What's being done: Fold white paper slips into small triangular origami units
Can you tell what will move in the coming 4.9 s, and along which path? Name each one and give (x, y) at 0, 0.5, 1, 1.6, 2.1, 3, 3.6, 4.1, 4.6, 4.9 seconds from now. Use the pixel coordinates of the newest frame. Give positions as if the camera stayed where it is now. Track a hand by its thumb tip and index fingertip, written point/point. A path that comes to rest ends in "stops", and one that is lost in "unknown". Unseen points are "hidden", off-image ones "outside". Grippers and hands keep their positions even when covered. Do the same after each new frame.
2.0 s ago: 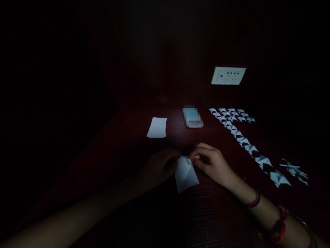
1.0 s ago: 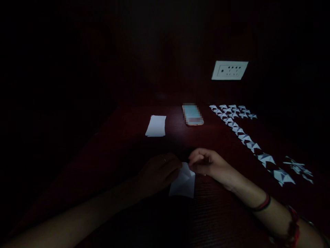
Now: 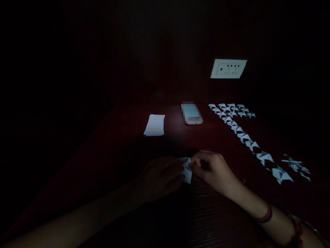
creased white origami paper: (186, 169) (181, 150) (181, 147) (183, 149) (181, 150) (182, 156) (183, 158) (184, 159) (186, 161) (186, 162)
left hand: (182, 175)/(185, 169) (179, 166)/(184, 160) (179, 166)/(181, 160) (176, 167)/(184, 161) (176, 166)/(182, 161) (177, 165)/(183, 165) (180, 167)/(182, 164) stops
right hand: (194, 165)/(192, 168) (196, 165)/(188, 163) (192, 169)/(185, 165) (194, 168)/(186, 164) (193, 167)/(185, 166) (190, 166)/(183, 164) (190, 165)/(186, 167) (191, 163)/(186, 166) (193, 164)/(189, 164) (192, 166)/(189, 167)

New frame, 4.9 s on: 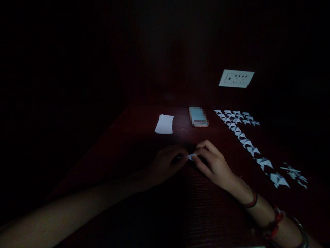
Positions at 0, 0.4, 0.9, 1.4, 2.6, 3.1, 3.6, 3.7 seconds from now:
creased white origami paper: (191, 157) (190, 163) (189, 167) (192, 169) (190, 164) stops
left hand: (186, 158)/(188, 157) (187, 155)/(188, 156) (186, 156)/(187, 155) (184, 159)/(188, 159) (161, 127)/(160, 127) (159, 124)/(160, 127) (161, 129)/(161, 127) (160, 127)/(160, 128)
right hand: (196, 158)/(193, 159) (195, 157)/(193, 156) (193, 157)/(195, 162) (194, 157)/(195, 158) (169, 128)/(168, 129) (169, 126)/(168, 130) (169, 133)/(166, 127) (168, 129)/(166, 128)

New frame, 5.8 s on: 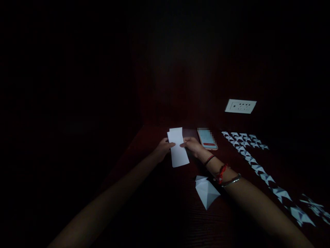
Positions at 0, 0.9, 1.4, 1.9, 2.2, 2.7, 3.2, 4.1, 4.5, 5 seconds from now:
creased white origami paper: (207, 192) (207, 192) (207, 192) (208, 193) (207, 192) (213, 196) (209, 184) (211, 188) (207, 185) (207, 185)
left hand: (175, 141)/(174, 137) (175, 146)/(175, 138) (176, 152)/(177, 151) (191, 171)/(196, 166) (200, 193)/(205, 189) (203, 199)/(207, 193) (203, 202)/(208, 191) (205, 208)/(208, 195) (203, 196)/(206, 193) (202, 196)/(205, 193)

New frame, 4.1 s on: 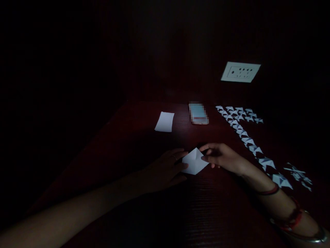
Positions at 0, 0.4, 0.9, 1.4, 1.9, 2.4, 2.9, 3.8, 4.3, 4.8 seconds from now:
creased white origami paper: (195, 161) (190, 158) (190, 158) (188, 158) (188, 155) (190, 159) (190, 160) (188, 160) (190, 160) (189, 163)
left hand: (184, 179)/(188, 167) (183, 169)/(187, 166) (182, 168)/(186, 166) (182, 169)/(186, 165) (182, 167)/(188, 162) (182, 169)/(191, 162) (184, 174)/(188, 164) (180, 177)/(188, 170) (184, 176)/(190, 171) (182, 174)/(190, 165)
right hand: (203, 159)/(199, 151) (200, 152)/(197, 146) (197, 153)/(194, 146) (196, 158)/(193, 144) (198, 153)/(193, 137) (197, 156)/(190, 141) (195, 157)/(192, 159) (195, 157)/(192, 162) (196, 157)/(194, 158) (193, 160)/(188, 163)

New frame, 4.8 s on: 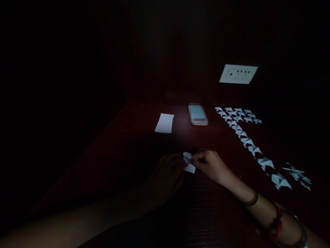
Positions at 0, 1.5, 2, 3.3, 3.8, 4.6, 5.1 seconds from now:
creased white origami paper: (189, 163) (190, 164) (188, 166) (184, 149) (185, 154) (185, 156) (185, 158)
left hand: (182, 174)/(189, 165) (183, 172)/(189, 166) (181, 167)/(186, 162) (182, 164)/(181, 152) (182, 164)/(185, 155) (181, 162)/(184, 152) (178, 161)/(180, 155)
right hand: (193, 160)/(188, 164) (194, 159)/(190, 159) (190, 163)/(188, 163) (195, 157)/(191, 159) (193, 159)/(183, 156) (190, 157)/(189, 158) (190, 156)/(189, 157)

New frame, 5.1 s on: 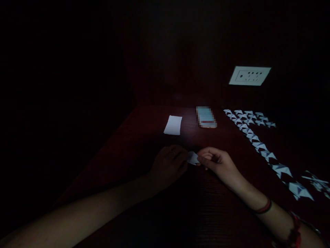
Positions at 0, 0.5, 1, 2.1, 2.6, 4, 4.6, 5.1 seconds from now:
creased white origami paper: (193, 159) (193, 159) (191, 158) (193, 150) (192, 153) (194, 157) (195, 166) (198, 166)
left hand: (186, 162)/(189, 157) (186, 162)/(187, 161) (184, 161)/(189, 155) (185, 164)/(194, 159) (185, 165)/(194, 161) (191, 167)/(192, 156) (188, 163)/(191, 160) (192, 168)/(195, 162)

